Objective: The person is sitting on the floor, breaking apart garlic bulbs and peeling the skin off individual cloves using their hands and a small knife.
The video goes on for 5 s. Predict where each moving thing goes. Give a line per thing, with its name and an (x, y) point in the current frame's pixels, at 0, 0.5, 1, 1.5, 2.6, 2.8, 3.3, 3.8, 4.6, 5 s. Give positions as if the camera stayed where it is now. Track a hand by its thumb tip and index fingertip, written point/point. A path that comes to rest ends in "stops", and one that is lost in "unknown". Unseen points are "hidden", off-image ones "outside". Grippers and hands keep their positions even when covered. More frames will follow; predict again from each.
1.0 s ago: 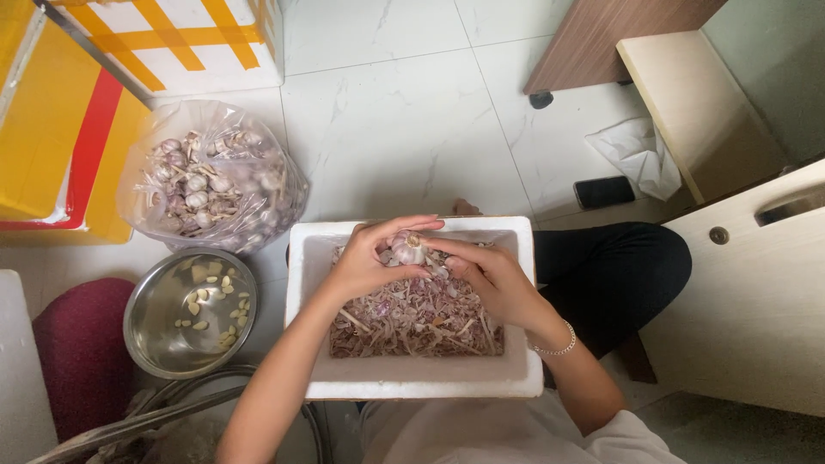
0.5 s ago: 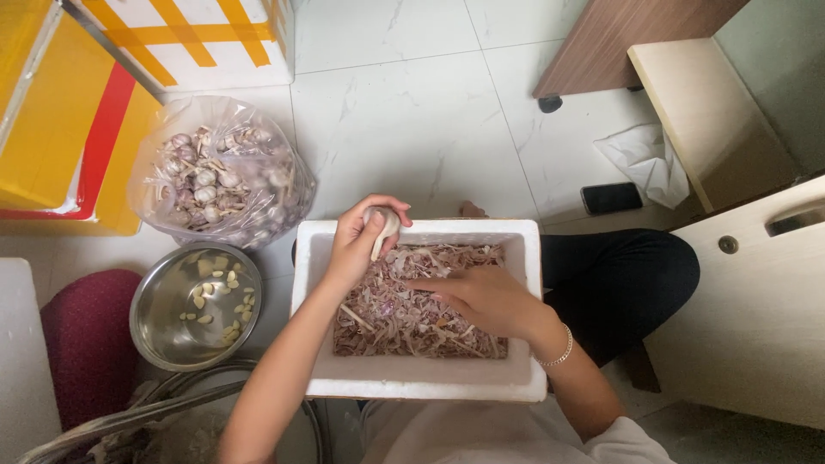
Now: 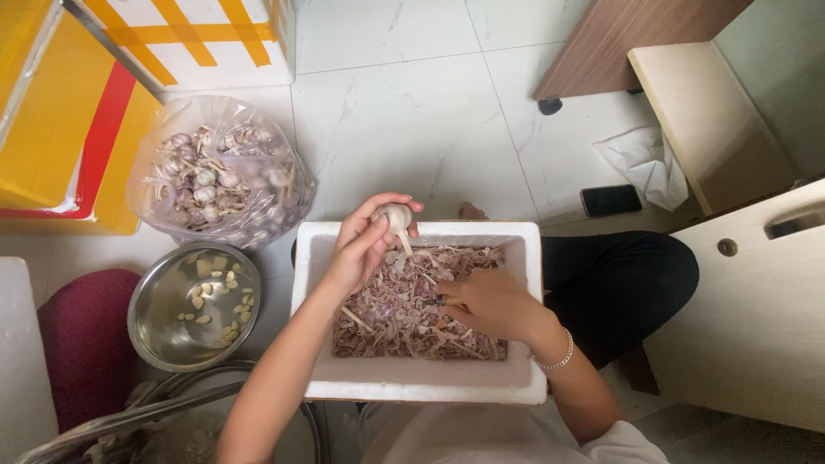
garlic bulb with stem: (394, 218) (399, 227) (401, 226) (383, 229) (429, 176) (435, 179) (454, 230) (443, 214) (433, 211) (432, 213)
small wooden-handled knife: (438, 302) (441, 280) (484, 276) (530, 271) (522, 236) (505, 240) (535, 145) (489, 230) (464, 228) hidden
white foam box of garlic skins: (419, 311) (419, 311) (419, 311) (415, 319) (434, 320) (426, 321) (435, 329) stops
left hand: (385, 215)/(407, 196) (417, 234)/(421, 212) (422, 238)/(421, 213) (401, 238)/(403, 215) (422, 154)/(447, 162) (429, 176)/(449, 157) (451, 258)/(465, 204) (438, 233)/(445, 190) (443, 233)/(431, 203) (446, 234)/(428, 213)
right hand: (449, 306)/(436, 296) (447, 288)/(431, 272) (452, 294)/(426, 282) (497, 297)/(527, 234) (518, 258)/(500, 202) (512, 262)/(492, 206) (518, 152)/(524, 114) (481, 234)/(490, 207) (479, 235)/(460, 211) (477, 235)/(453, 212)

